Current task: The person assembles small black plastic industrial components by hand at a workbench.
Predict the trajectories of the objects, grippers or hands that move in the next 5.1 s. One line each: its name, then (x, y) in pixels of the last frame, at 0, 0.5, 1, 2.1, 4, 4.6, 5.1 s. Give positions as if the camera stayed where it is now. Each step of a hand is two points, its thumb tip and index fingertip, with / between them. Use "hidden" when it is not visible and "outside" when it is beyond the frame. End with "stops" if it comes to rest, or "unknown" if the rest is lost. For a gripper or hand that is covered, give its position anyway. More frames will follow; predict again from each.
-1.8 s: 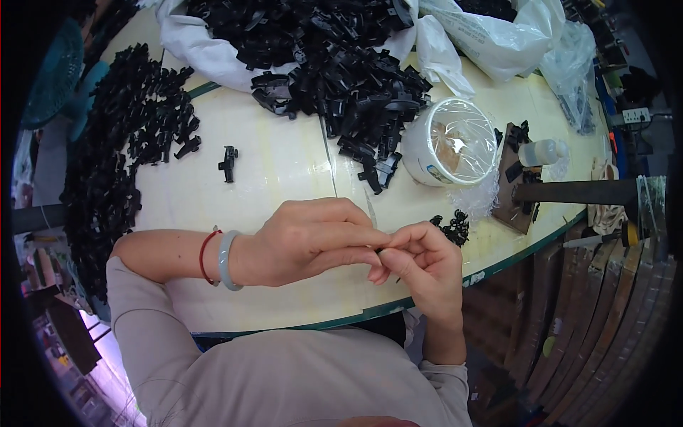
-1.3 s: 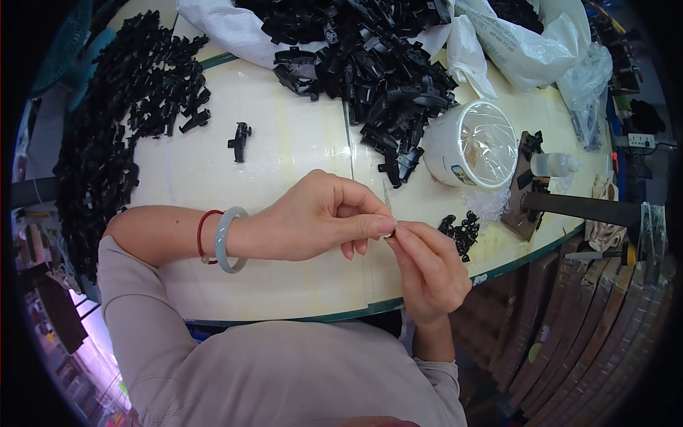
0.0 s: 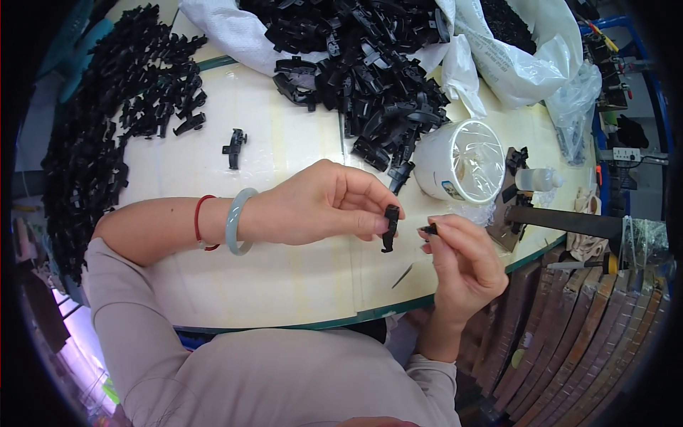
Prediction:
black plastic clip: (390, 227) (389, 225) (387, 226) hidden (214, 116) stops
black plastic clip: hidden hidden hidden hidden (372, 184) (364, 200) (353, 207)
small black plastic insert: (429, 228) (400, 219) (398, 219) hidden hidden hidden hidden
small black plastic insert: hidden hidden hidden hidden (473, 164) (437, 230) (434, 224)
left hand: (381, 229)/(402, 211) (379, 225)/(400, 210) (380, 224)/(399, 213) (256, 193)/(265, 172) (364, 190)/(353, 178) (353, 198)/(380, 176) (363, 194)/(383, 182)
right hand: (425, 239)/(438, 225) (398, 233)/(411, 215) (398, 231)/(412, 213) (439, 238)/(442, 227) (482, 185)/(485, 165) (431, 240)/(445, 230) (425, 235)/(439, 223)

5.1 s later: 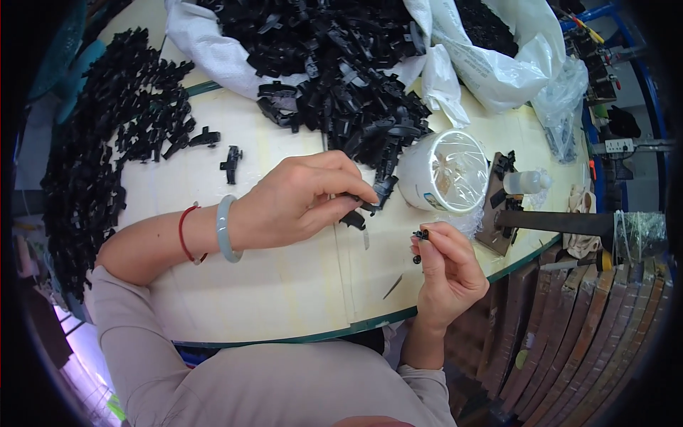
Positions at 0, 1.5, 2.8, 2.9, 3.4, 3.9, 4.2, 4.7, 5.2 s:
black plastic clip: (363, 203) (371, 237) (260, 178) (252, 174) stops
black plastic clip: (352, 220) (352, 220) (352, 220) (352, 220) (352, 220) (352, 220) (346, 226) (364, 220) (369, 233)
small black plastic insert: (422, 235) (387, 231) hidden hidden hidden hidden hidden hidden hidden
small black plastic insert: hidden hidden (416, 248) (396, 250) (354, 295) (352, 311) (462, 185) (459, 180) (390, 227)
left hand: (349, 208)/(368, 197) (363, 232)/(386, 221) (339, 229)/(353, 209) (361, 269)/(364, 248) (344, 300)/(348, 298) (334, 326)/(334, 324) (332, 228)/(344, 211) (356, 216)/(371, 216) (358, 229)/(379, 230)
right hand: (413, 245)/(426, 234) (385, 242)/(399, 227) (417, 251)/(421, 244) (398, 255)/(404, 249) (365, 302)/(361, 287) (363, 320)/(365, 308) (465, 201)/(474, 192) (468, 197)/(472, 184) (389, 237)/(402, 226)

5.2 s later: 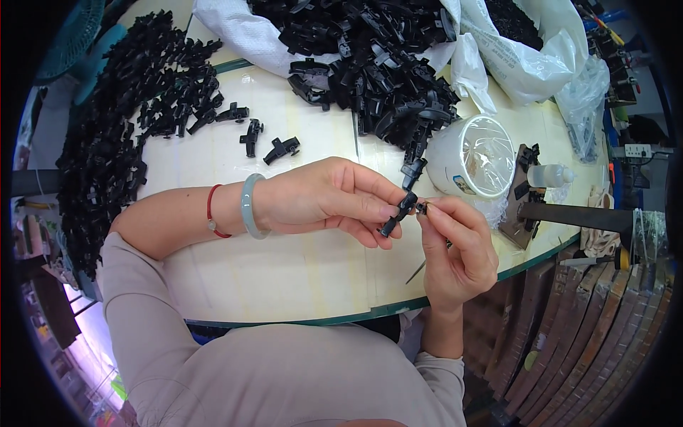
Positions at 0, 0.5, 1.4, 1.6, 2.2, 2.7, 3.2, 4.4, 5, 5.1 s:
black plastic clip: (398, 215) (399, 214) (393, 204) (296, 171) hidden hidden hidden hidden hidden hidden
black plastic clip: (412, 172) (412, 172) (412, 172) (412, 172) (412, 172) (412, 172) (411, 166) (384, 175) (387, 177) (389, 179)
small black plastic insert: (420, 208) (417, 208) (408, 197) (305, 167) hidden hidden hidden hidden hidden hidden
small black plastic insert: hidden hidden hidden hidden hidden hidden hidden (398, 257) (498, 159) (492, 158)
left hand: (388, 208)/(407, 212) (389, 209)/(412, 210) (387, 205)/(394, 204) (293, 178)/(293, 173) (261, 119)/(258, 83) (252, 129)/(267, 95) (386, 206)/(414, 193) (395, 256)/(386, 260) (380, 185)/(391, 165) (378, 183)/(393, 167)
right hand: (417, 219)/(432, 207) (415, 219)/(428, 205) (421, 216)/(424, 204) (433, 204)/(434, 192) (405, 216)/(405, 207) (466, 240)/(479, 229) (440, 259)/(455, 243) (398, 265)/(406, 255) (500, 180)/(508, 169) (500, 172)/(505, 160)

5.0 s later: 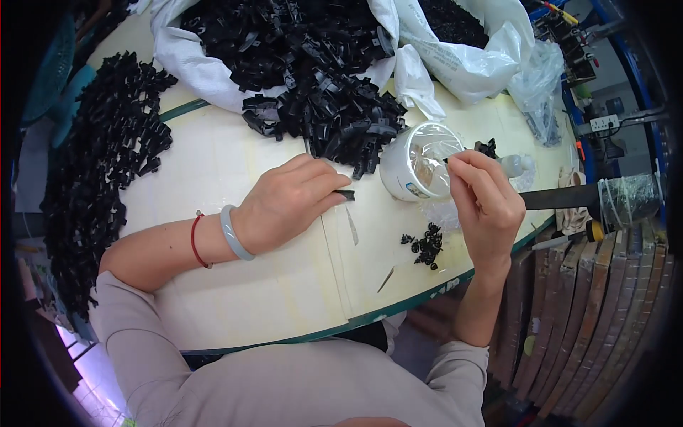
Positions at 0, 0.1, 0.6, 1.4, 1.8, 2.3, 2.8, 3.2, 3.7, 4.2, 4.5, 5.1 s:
black plastic clip: (343, 194) (345, 196) (359, 231) (360, 238) (354, 241) (179, 178) stops
small black plastic insert: (446, 160) (440, 160) (428, 210) (371, 230) (363, 235) hidden hidden hidden hidden hidden hidden hidden
small black plastic insert: hidden hidden hidden hidden hidden (403, 240) (383, 268) (367, 246) (364, 243) (373, 237) (378, 237) (380, 236)
bunch of black plastic clips: hidden hidden hidden hidden hidden hidden (361, 131) (361, 131) (372, 142) (349, 180) (336, 173) (336, 173)
left hand: (337, 203)/(344, 183) (335, 202)/(346, 185) (353, 229)/(366, 223) (351, 236)/(367, 226) (346, 237)/(360, 229) (172, 182)/(172, 169) (365, 281)/(374, 258) (361, 245)/(364, 250) (390, 122)/(394, 108) (350, 193)/(370, 161) (298, 200)/(320, 164) (229, 149)/(229, 118)
right hand: (453, 180)/(457, 168) (451, 172)/(453, 160) (429, 222)/(435, 208) (373, 240)/(379, 228) (368, 244)/(371, 225) (410, 250)/(412, 235) (385, 271)/(380, 261) (369, 257)/(371, 245) (371, 251)/(372, 244) (377, 245)/(382, 235) (383, 243)/(384, 235) (385, 243)/(388, 234)

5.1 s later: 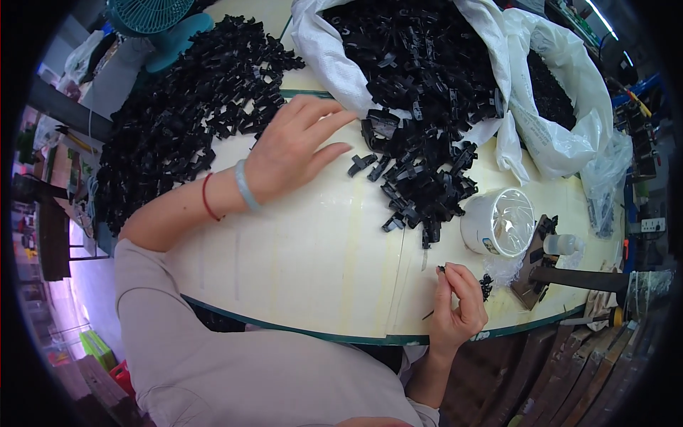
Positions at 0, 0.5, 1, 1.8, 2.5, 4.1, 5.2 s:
black plastic clip: hidden hidden hidden (422, 274) (421, 275) (292, 149) (293, 148)
black plastic clip: hidden hidden hidden (343, 203) (343, 203) (343, 203) (408, 282)
small black plastic insert: (441, 269) (437, 267) (516, 227) (481, 266) (436, 273) hidden hidden
left hand: (339, 146)/(350, 119) (376, 158)/(374, 148) (414, 213)/(429, 187) (416, 273)/(427, 265) (415, 271)/(430, 265) (283, 149)/(285, 139) (407, 283)/(424, 271)
right hand: (442, 277)/(449, 269) (438, 274)/(448, 268) (520, 240)/(525, 230) (474, 276)/(484, 265) (435, 280)/(444, 272) (464, 290)/(470, 284) (450, 290)/(450, 272)

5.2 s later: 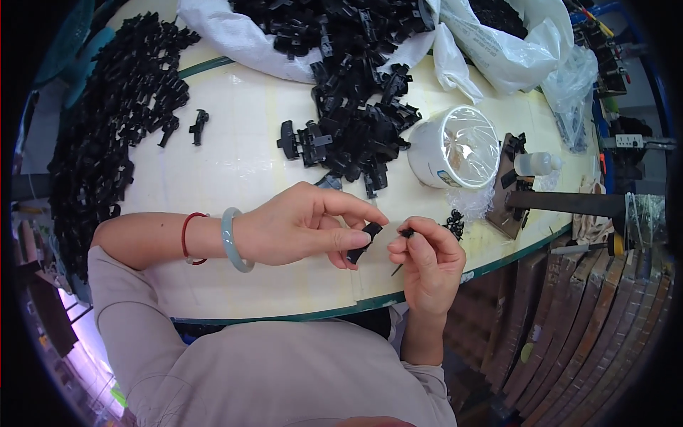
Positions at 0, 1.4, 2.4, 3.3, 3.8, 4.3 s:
black plastic clip: (363, 241) (369, 247) (339, 301) (359, 241) (365, 234) (370, 228)
small black plastic insert: (407, 232) (377, 230) (472, 197) (383, 262) (395, 225) (384, 221)
left hand: (361, 243)/(380, 223) (369, 235)/(371, 240) (345, 306)/(357, 263) (356, 247)/(378, 219) unknown
right hand: (416, 240)/(411, 218) (385, 241)/(385, 229) (471, 207)/(480, 192) (378, 266)/(387, 258) (391, 236)/(402, 224) (386, 234)/(393, 220)

